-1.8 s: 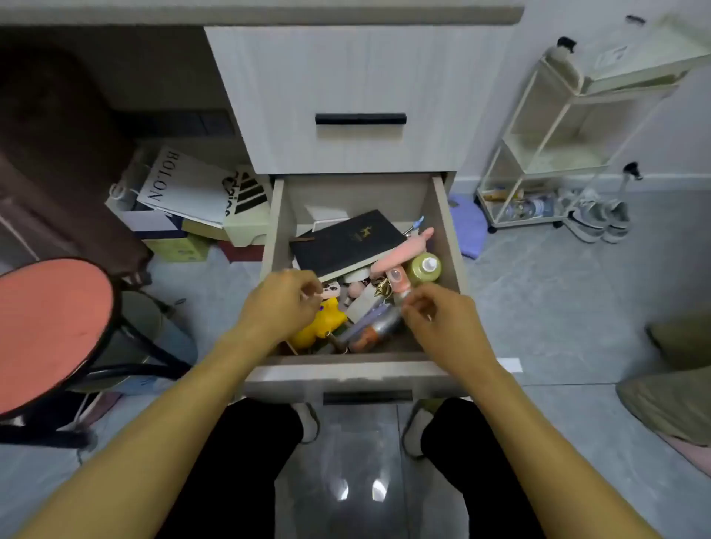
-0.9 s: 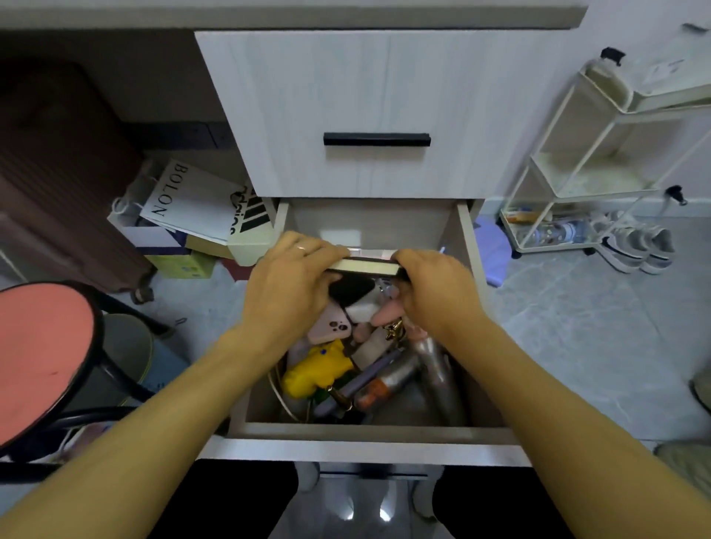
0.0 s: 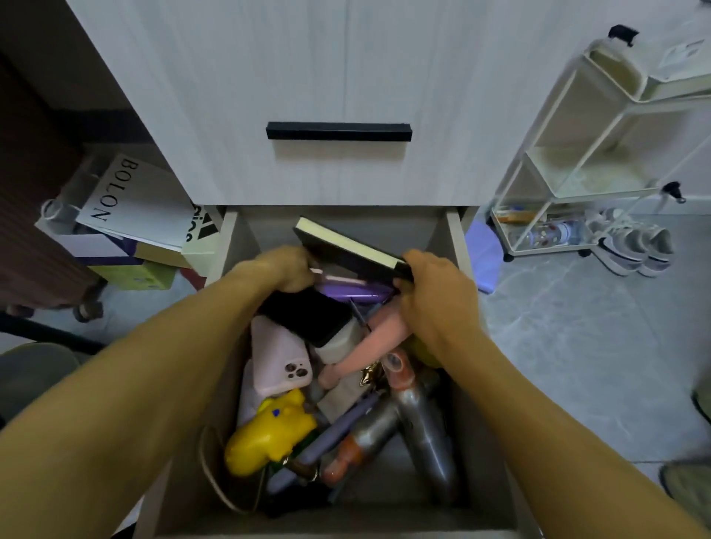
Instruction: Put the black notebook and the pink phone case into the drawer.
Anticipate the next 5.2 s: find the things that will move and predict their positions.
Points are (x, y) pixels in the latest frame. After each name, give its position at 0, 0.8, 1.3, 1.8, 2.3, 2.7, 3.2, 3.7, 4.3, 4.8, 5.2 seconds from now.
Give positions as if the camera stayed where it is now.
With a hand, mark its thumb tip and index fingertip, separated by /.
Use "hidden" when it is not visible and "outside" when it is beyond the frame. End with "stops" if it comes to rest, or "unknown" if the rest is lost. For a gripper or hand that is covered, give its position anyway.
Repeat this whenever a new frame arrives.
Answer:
black notebook: (353, 253) (340, 320) (330, 266) (332, 235) (331, 266) (314, 292) (326, 289) (322, 307) (319, 293) stops
pink hand mirror: (331, 277) (262, 388) (266, 337) (266, 337) (266, 337) (266, 337) (266, 337) (266, 337) (266, 337) (295, 365) (268, 356)
small pink and gold trinket: hidden (384, 276) (384, 268) (384, 261) (358, 306) (363, 325) (377, 326) stops
purple tube-shaped device: (353, 292) (323, 355) (349, 340) stops
left hand: (317, 284)/(317, 279) (291, 343)/(289, 335) (287, 262)/(288, 249) (297, 242)/(287, 232) (297, 269)/(292, 258) (298, 283)/(296, 269) (308, 319)/(310, 245) (306, 353)/(313, 282) (302, 337)/(307, 319) (292, 376)/(306, 341) (263, 320)/(290, 309)
right hand: (402, 272)/(405, 268) (398, 335)/(392, 320) (369, 284)/(368, 257) (352, 299)/(369, 260) (366, 297)/(386, 267) (370, 315)/(382, 309) (353, 298)/(367, 278) (355, 317)/(382, 303) (368, 326)/(376, 314) (349, 356)/(358, 341) (334, 336)/(327, 317)

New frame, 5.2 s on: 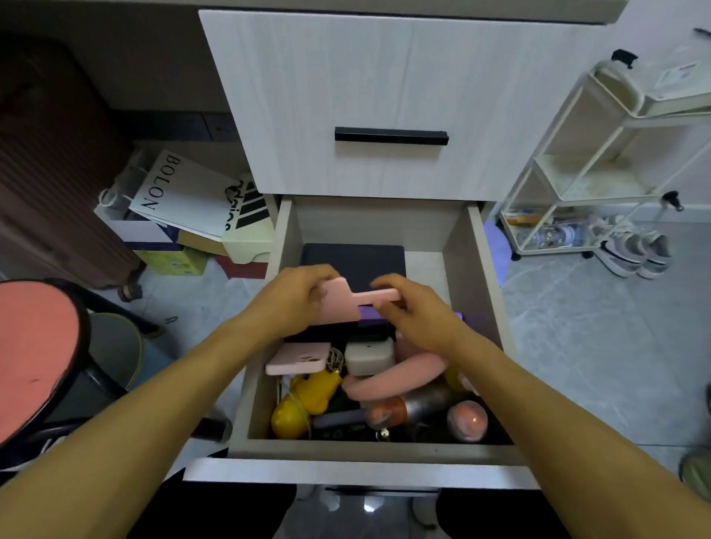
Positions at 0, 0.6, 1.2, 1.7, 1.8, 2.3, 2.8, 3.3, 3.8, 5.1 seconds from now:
pink hand mirror: (344, 300) (334, 253) (326, 251) (323, 250) (322, 267) stops
black phone: (339, 332) (339, 332) (339, 332) (339, 332) (339, 332) (335, 322) (357, 274) (352, 257) (350, 252) (346, 247)
pink phone case: (298, 359) (298, 359) (298, 359) (298, 359) (298, 359) (298, 359) (298, 359) (298, 359) (298, 359) (361, 278)
left hand: (320, 287)/(340, 280) (315, 275)/(321, 267) (313, 276)/(322, 271) (305, 274)/(315, 270) (305, 272)/(315, 268) (304, 310)/(313, 303) (320, 302)/(331, 247) (333, 279)/(338, 239) (335, 277)/(346, 250) (311, 257)/(309, 247)
right hand: (376, 302)/(370, 287) (374, 261)/(366, 264) (332, 278)/(339, 259) (330, 281)/(336, 264) (340, 292)/(342, 279) (366, 326)/(361, 313) (385, 274)/(380, 266) (388, 256)/(389, 266) (382, 289)/(381, 291) (406, 274)/(401, 274)

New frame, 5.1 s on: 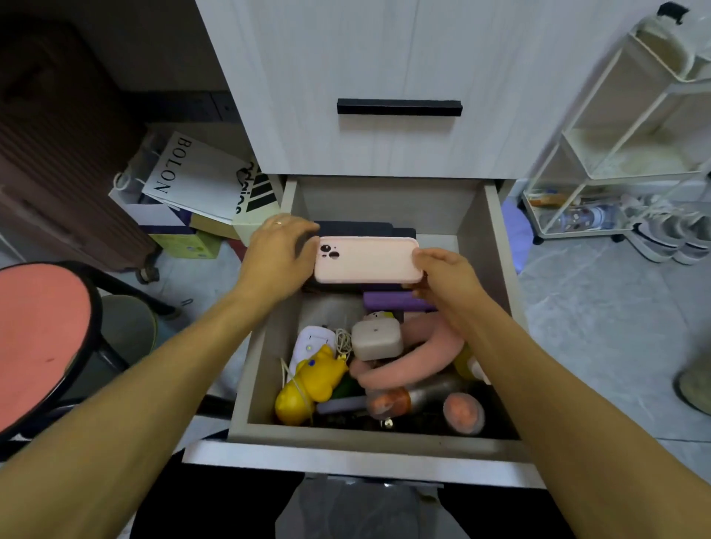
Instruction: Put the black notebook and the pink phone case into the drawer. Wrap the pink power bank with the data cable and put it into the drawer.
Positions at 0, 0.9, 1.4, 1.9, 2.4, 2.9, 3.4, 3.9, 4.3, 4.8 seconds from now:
pink phone case: (368, 260) (343, 227) (342, 227) (343, 241) (348, 239) (344, 231) stops
pale pink power bank: (312, 346) (312, 346) (312, 346) (312, 346) (312, 346) (312, 346) (312, 346) (326, 323) (326, 305) (347, 356)
white data cable: (343, 341) (343, 341) (343, 341) (343, 341) (343, 341) (343, 341) (343, 341) (346, 312) (348, 283) (395, 351)
left hand: (315, 238)/(313, 228) (315, 236)/(313, 218) (315, 242)/(315, 236) (317, 286)/(318, 291) (321, 249)/(324, 247) (321, 251)/(323, 251) (312, 341)/(318, 317) (317, 312)/(323, 302) (303, 294)/(297, 293) (314, 352)/(316, 342)
right hand: (415, 256)/(409, 256) (363, 249)/(380, 235) (352, 251)/(375, 231) (386, 295)/(385, 282) (374, 262)/(380, 253) (374, 256)/(384, 227) (382, 336)/(380, 322) (383, 377)/(399, 360) (372, 335)/(380, 309) (378, 380)/(370, 345)

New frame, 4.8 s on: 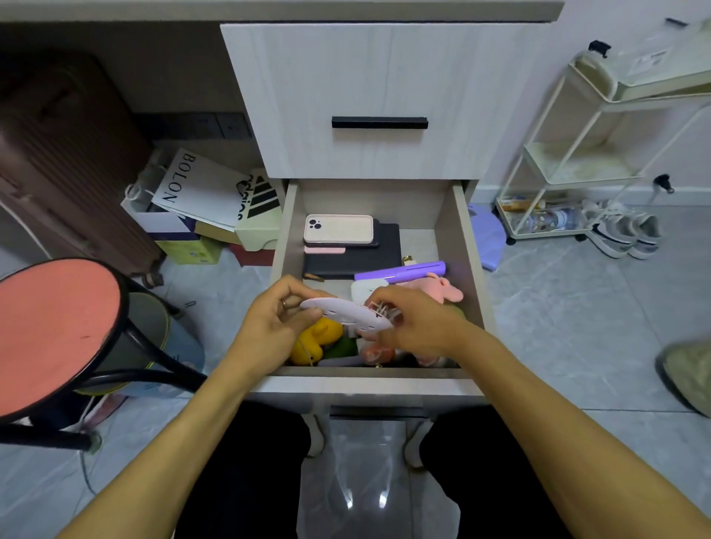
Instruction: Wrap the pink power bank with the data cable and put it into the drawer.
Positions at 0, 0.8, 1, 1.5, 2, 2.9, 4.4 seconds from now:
pale pink power bank: (345, 313) (325, 323) (330, 324) (353, 343) (342, 380) hidden outside
white data cable: (383, 311) (339, 310) (345, 312) (363, 318) (381, 355) (365, 503) outside
left hand: (319, 311)/(321, 301) (314, 316)/(305, 301) (319, 317)/(312, 305) (334, 346)/(342, 334) (314, 393)/(315, 372) (357, 515)/(356, 512) outside/(352, 524)
right hand: (370, 336)/(363, 309) (415, 333)/(416, 323) (411, 346)/(415, 331) (415, 337)/(400, 309) (390, 372)/(382, 344) (397, 526)/(386, 494) outside

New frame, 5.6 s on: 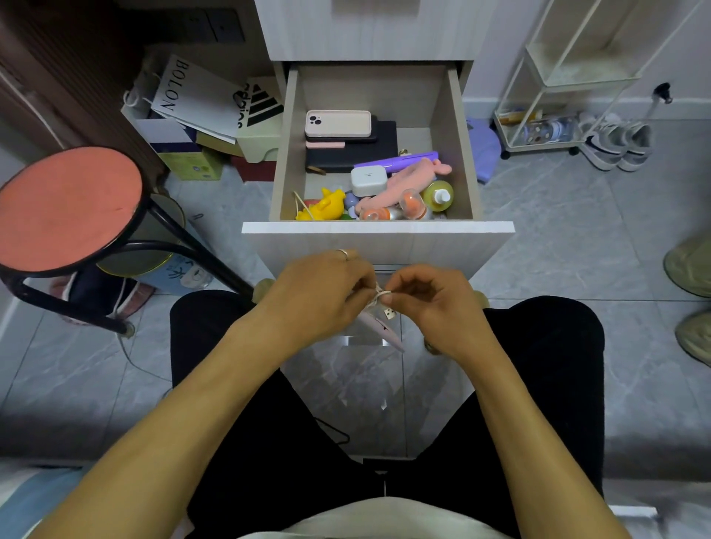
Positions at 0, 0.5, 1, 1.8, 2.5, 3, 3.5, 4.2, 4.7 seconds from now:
pale pink power bank: (380, 329) (376, 328) (360, 346) (368, 338) (362, 343) (370, 343) (357, 317) (355, 330) (369, 353)
white data cable: (378, 296) (373, 288) (370, 301) (370, 290) (369, 296) (368, 297) (364, 288) (362, 301) (365, 317)
left hand: (377, 285)/(373, 283) (363, 288)/(363, 288) (358, 292)/(367, 286) (351, 285)/(357, 280) (357, 292)/(351, 281) (361, 295)/(368, 294) (352, 281)/(357, 282) (354, 293)/(358, 296) (362, 304)/(362, 309)
right hand: (381, 298)/(385, 296) (383, 300)/(386, 298) (380, 306)/(381, 305) (384, 298)/(385, 298) (377, 297)/(375, 296) (372, 297)/(374, 289) (372, 290)/(372, 288) (372, 302)/(365, 295) (376, 315)/(369, 307)

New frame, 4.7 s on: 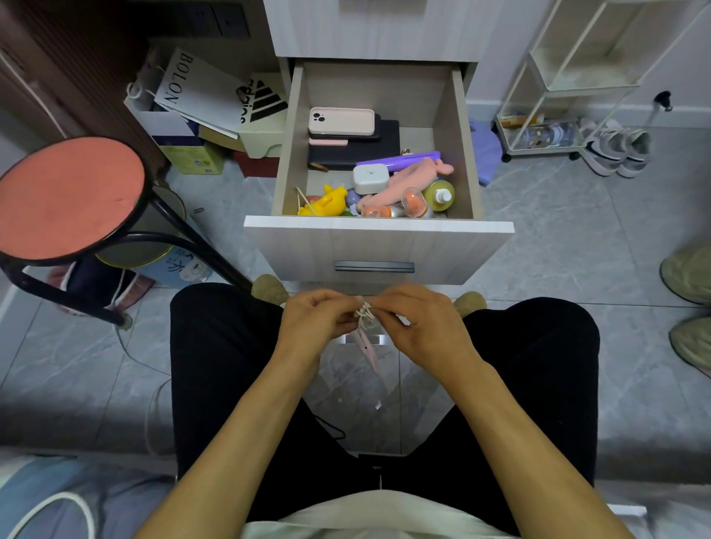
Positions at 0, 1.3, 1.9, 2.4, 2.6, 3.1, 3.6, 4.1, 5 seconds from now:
pale pink power bank: (368, 349) (388, 340) (369, 327) (353, 316) (353, 322) (354, 337) (329, 353) (358, 343) (359, 335)
white data cable: (364, 313) (362, 303) (355, 298) (342, 303) (339, 310) (357, 303) (359, 301) (363, 291) (369, 311)
left hand: (361, 300)/(362, 305) (342, 282)/(341, 291) (339, 278)/(338, 280) (326, 271)/(325, 276) (333, 283)/(331, 287) (346, 300)/(355, 292) (341, 290)/(347, 293) (363, 295)/(365, 287) (366, 309)/(366, 310)
right hand: (375, 311)/(368, 303) (379, 289)/(379, 281) (362, 305)/(364, 278) (363, 300)/(370, 284) (349, 311)/(349, 297) (369, 303)/(364, 297) (375, 301)/(364, 298) (368, 301)/(363, 293) (377, 296)/(376, 304)

